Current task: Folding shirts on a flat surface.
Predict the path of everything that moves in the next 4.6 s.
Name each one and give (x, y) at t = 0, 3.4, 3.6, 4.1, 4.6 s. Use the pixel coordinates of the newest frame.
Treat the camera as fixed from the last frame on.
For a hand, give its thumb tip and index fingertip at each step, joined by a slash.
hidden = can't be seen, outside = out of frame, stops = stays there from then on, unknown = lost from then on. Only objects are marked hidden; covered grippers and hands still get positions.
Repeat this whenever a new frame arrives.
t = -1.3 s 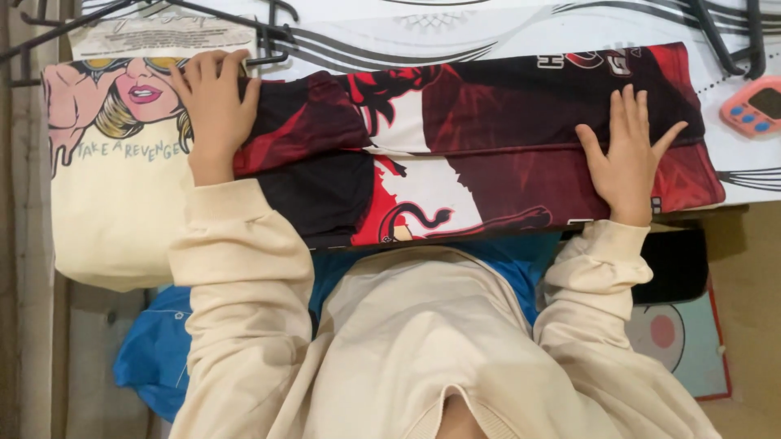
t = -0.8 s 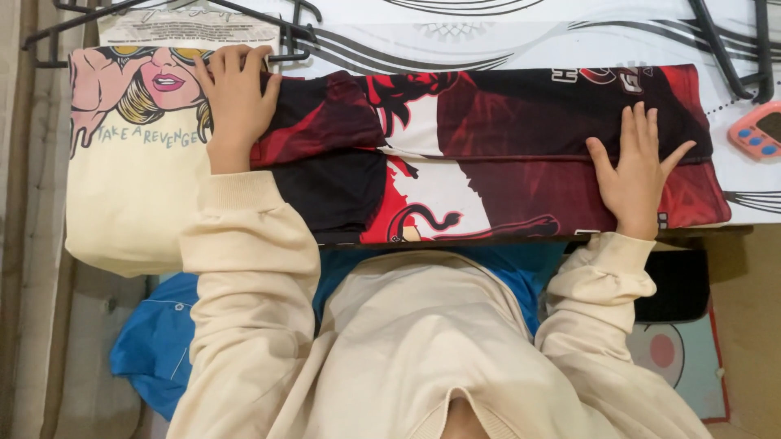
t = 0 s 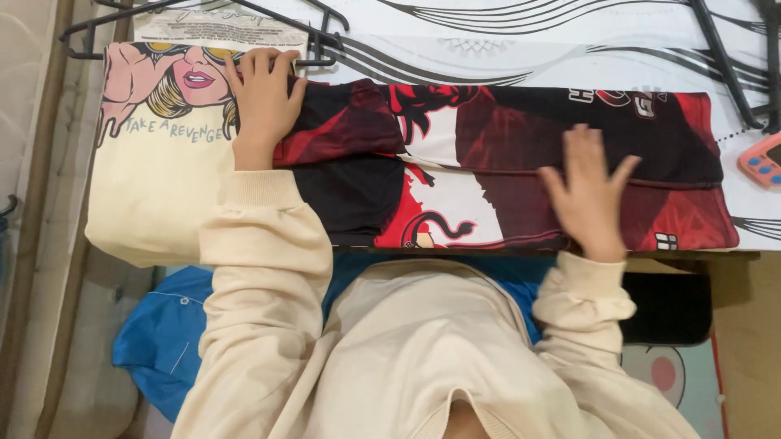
red and black printed jersey: (488, 168) hidden (474, 153) (464, 167) (478, 161)
right hand: (544, 171)/(574, 130) (563, 153)/(593, 116) (560, 157)/(589, 120) (641, 154)/(688, 130) (532, 150)/(545, 102)

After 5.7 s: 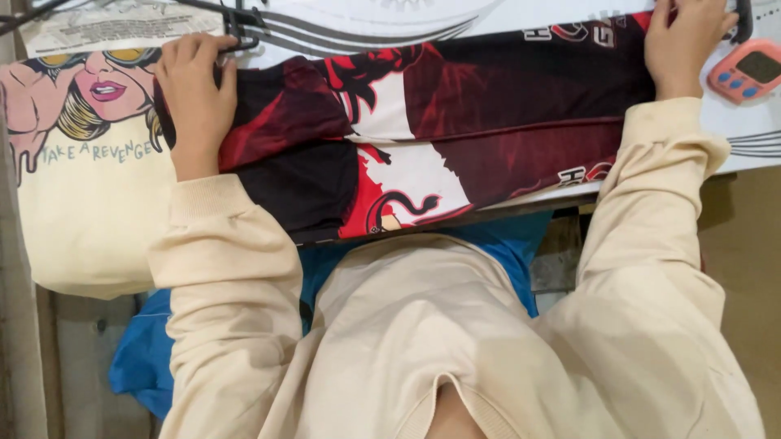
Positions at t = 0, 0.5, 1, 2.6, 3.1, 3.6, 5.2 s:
red and black printed jersey: (445, 137) (444, 131) (443, 137) (444, 138) (448, 134) (452, 131) (436, 117)
right hand: (665, 9)/(666, 12) (663, 5)/outside (584, 15)/(598, 3) (549, 133)/(586, 83) (625, 129)/(673, 93) (408, 143)/(379, 74) (319, 52)/(333, 50)

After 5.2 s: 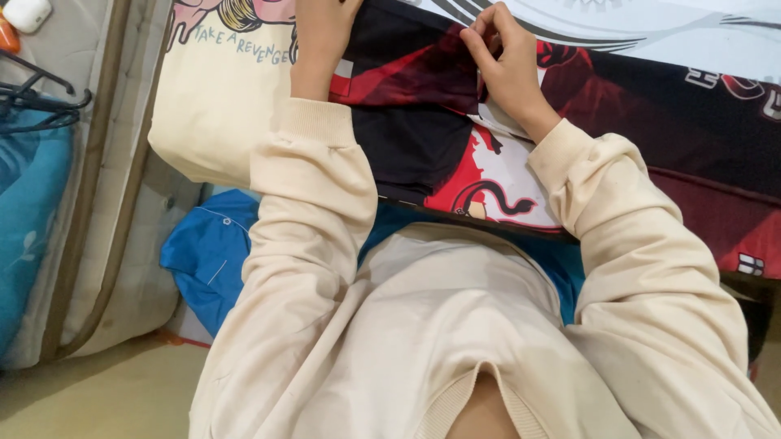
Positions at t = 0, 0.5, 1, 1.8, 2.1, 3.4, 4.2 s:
red and black printed jersey: (555, 132) (557, 133) (562, 135) (564, 136) (564, 134) (560, 149) (560, 149)
right hand: (465, 29)/(478, 31) (468, 30)/(490, 11) (463, 37)/outside (464, 44)/(479, 3) (467, 44)/outside (568, 84)/(594, 33) (742, 82)/outside

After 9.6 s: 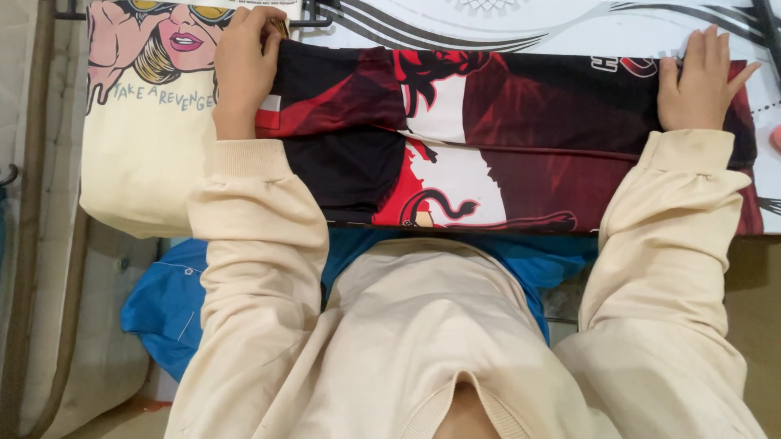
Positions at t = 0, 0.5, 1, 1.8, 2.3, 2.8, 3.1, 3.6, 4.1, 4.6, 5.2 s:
right hand: (667, 61)/(697, 32) (664, 62)/(697, 34) (663, 62)/(696, 34) (663, 62)/(695, 34) (663, 63)/(695, 34) (663, 62)/(694, 33) (657, 53)/(693, 11) (537, 97)/(554, 43) (623, 94)/(670, 47) (573, 161)/(610, 111) (471, 195)/(491, 131)

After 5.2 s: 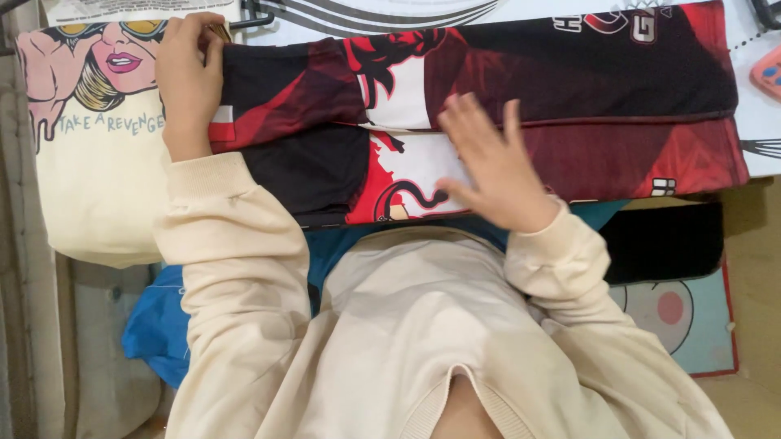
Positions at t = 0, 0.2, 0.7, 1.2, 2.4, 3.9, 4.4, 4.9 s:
right hand: (443, 179)/(456, 107) (436, 182)/(444, 116) (613, 106)/(664, 68) (479, 146)/(503, 83) (606, 96)/(655, 57) (607, 95)/(655, 56) (609, 95)/(656, 55) (657, 87)/(714, 52)

